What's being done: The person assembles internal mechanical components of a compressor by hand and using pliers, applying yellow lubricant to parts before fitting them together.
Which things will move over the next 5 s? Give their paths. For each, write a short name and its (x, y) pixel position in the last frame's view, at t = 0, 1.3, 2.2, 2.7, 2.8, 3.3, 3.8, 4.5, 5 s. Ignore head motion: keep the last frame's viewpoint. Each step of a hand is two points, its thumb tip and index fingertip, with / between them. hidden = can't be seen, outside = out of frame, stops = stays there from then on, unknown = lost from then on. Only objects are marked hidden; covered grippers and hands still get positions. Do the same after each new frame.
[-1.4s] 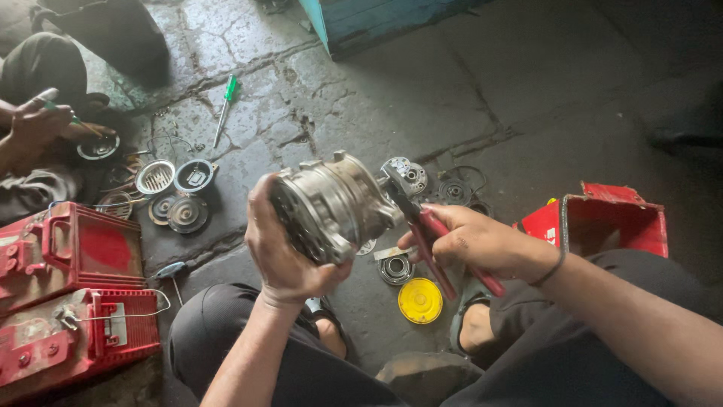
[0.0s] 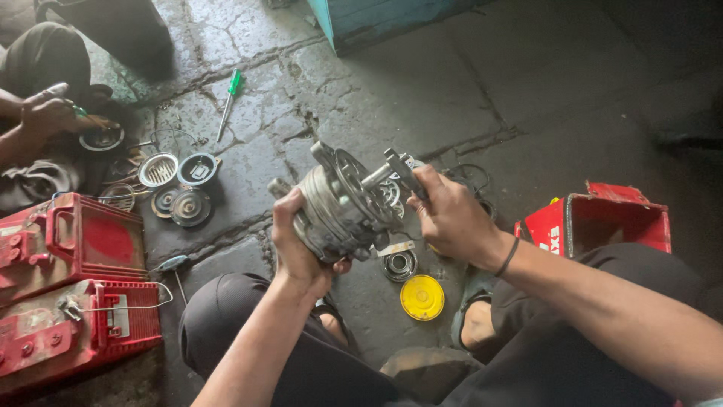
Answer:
metal compressor body with shaft: (336, 208) (358, 209) (352, 224) (330, 206) (331, 213) (329, 200) stops
red-handled pliers: (416, 188) (431, 222) (430, 197) (463, 203) (462, 193) (430, 211) (417, 218) (417, 215) (410, 212)
left hand: (294, 194)/(330, 177) (377, 241)/(309, 175) (307, 200)/(360, 218) (289, 199)/(338, 190) (290, 209)/(322, 182) (320, 230)/(295, 174) (340, 237)/(288, 173) (346, 242)/(288, 170) (332, 226)/(296, 174)
right hand: (415, 199)/(409, 176) (410, 226)/(408, 226) (422, 197)/(426, 181) (431, 201)/(435, 209) (464, 189)/(449, 192) (439, 246)/(407, 222) (426, 255)/(396, 227) (414, 248)/(395, 224) (403, 237)/(400, 227)

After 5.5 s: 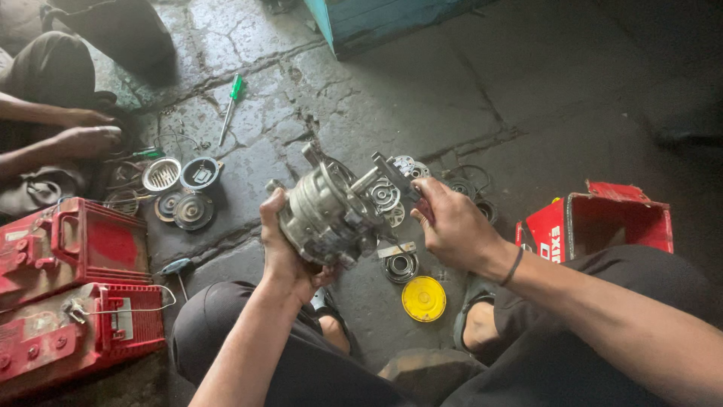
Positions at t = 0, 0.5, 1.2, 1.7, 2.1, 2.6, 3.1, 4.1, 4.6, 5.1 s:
metal compressor body with shaft: (330, 214) (331, 214) (336, 207) (331, 214) (338, 206) (343, 214) (342, 201) (344, 202) (330, 211) (345, 227)
red-handled pliers: (416, 200) (415, 197) (414, 201) (417, 198) (417, 208) (449, 206) (489, 135) (418, 203) (470, 151) (478, 138)
left hand: (278, 189)/(341, 202) (280, 195)/(339, 196) (319, 209)/(309, 198) (286, 196)/(348, 211) (325, 214)/(305, 194) (325, 217)/(310, 197) (324, 215)/(305, 187) (332, 217)/(308, 180) (287, 203)/(320, 183) (289, 203)/(344, 204)
right hand: (417, 212)/(414, 187) (415, 209)/(412, 185) (412, 224)/(407, 217) (421, 204)/(417, 185) (408, 223)/(404, 215) (454, 226)/(441, 202) (476, 151)/(472, 133) (416, 247)/(394, 190) (456, 192)/(471, 116) (464, 175)/(442, 145)

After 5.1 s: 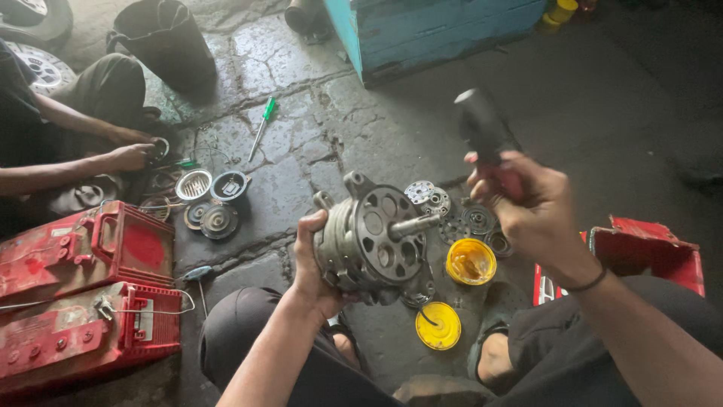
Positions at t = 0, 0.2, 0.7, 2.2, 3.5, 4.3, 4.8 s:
metal compressor body with shaft: (366, 241) (376, 249) (379, 246) (389, 230) (388, 231) (437, 223) (426, 236)
red-handled pliers: (499, 164) (485, 181) (475, 193) (383, 320) stops
left hand: (316, 215)/(366, 219) (327, 211)/(379, 222) (335, 216)/(381, 225) (354, 214)/(379, 234) (352, 206)/(389, 241) (429, 253)/(389, 226) (428, 290)/(391, 184)
right hand: (485, 198)/(465, 169) (478, 187)/(475, 177) (452, 199)/(443, 179) (483, 202)/(454, 212) (468, 203)/(439, 195) (481, 192)/(436, 208) (457, 188)/(416, 211)

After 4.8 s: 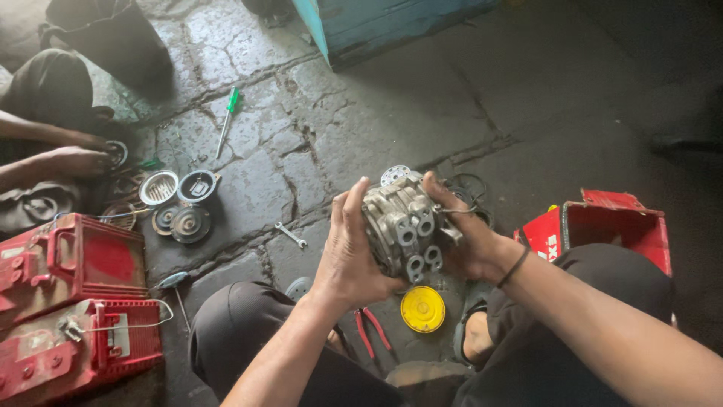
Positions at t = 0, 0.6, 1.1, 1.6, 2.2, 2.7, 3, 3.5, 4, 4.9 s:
metal compressor body with shaft: (400, 227) (371, 213) (379, 218) (376, 221) (382, 230) (380, 216) (377, 221) (384, 232) (384, 230) (374, 230)
left hand: (407, 283)/(358, 177) (363, 256)/(343, 190) (371, 254)/(357, 192) (371, 234)/(358, 196) (366, 224)/(368, 199) (362, 219)/(373, 219) (363, 230)/(353, 205) (354, 235)/(370, 206) (354, 231)/(366, 211) (349, 228)/(356, 209)
right hand: (427, 176)/(389, 202) (424, 246)/(409, 164) (430, 246)/(394, 183) (431, 236)/(396, 184) (431, 249)/(394, 177) (390, 264)/(405, 172) (399, 262)/(409, 172) (417, 191)/(384, 200) (411, 213)/(381, 202) (440, 219)/(413, 185)

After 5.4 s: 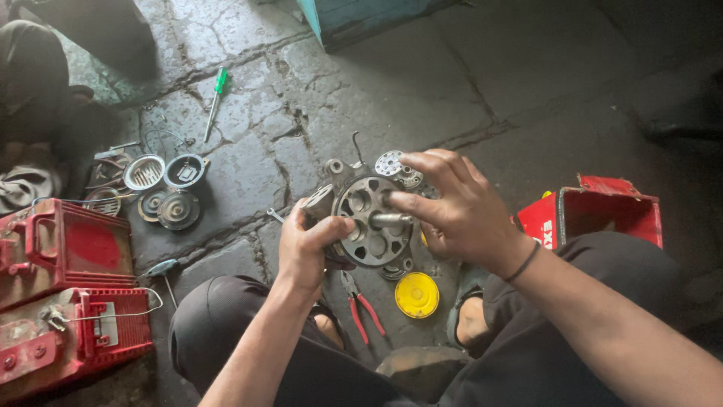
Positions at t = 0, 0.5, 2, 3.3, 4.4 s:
metal compressor body with shaft: (367, 220) (362, 219) (357, 213) (350, 206) (348, 201)
left hand: (344, 222)/(340, 201) (354, 227)/(336, 198) (326, 203)/(339, 204) (318, 202)/(337, 201) (319, 197)/(331, 197)
right hand: (428, 217)/(389, 198) (426, 228)/(398, 204) (439, 202)/(387, 176) (431, 212)/(386, 195) (411, 231)/(375, 212)

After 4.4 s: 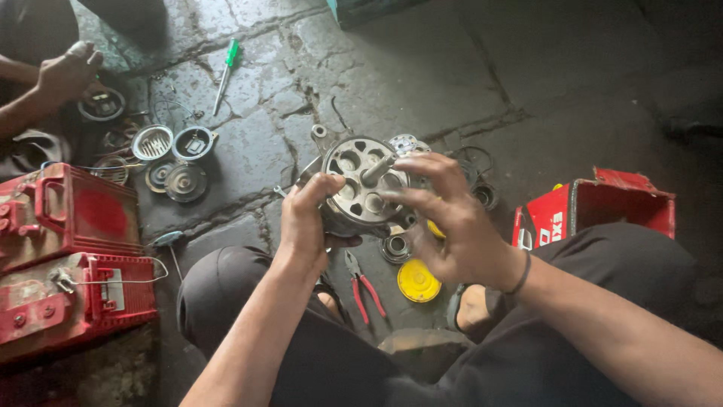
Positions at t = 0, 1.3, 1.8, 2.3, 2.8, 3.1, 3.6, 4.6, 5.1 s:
metal compressor body with shaft: (361, 185) (363, 187) (369, 190) (378, 199) (377, 204) (382, 201) (380, 203) (402, 212) (404, 236)
left hand: (333, 180)/(344, 180) (339, 182)/(346, 180) (350, 190)/(341, 174) (360, 199)/(347, 186) (369, 201)/(355, 187) (359, 197)/(356, 185) (358, 197)/(351, 187) (421, 248)/(373, 210) (401, 223)/(386, 187)
right hand: (425, 218)/(391, 197) (392, 279)/(375, 223) (375, 250)/(371, 195) (409, 215)/(394, 177) (404, 222)/(396, 187) (439, 182)/(409, 174) (472, 156)/(426, 159) (430, 213)/(408, 200) (445, 219)/(409, 221)

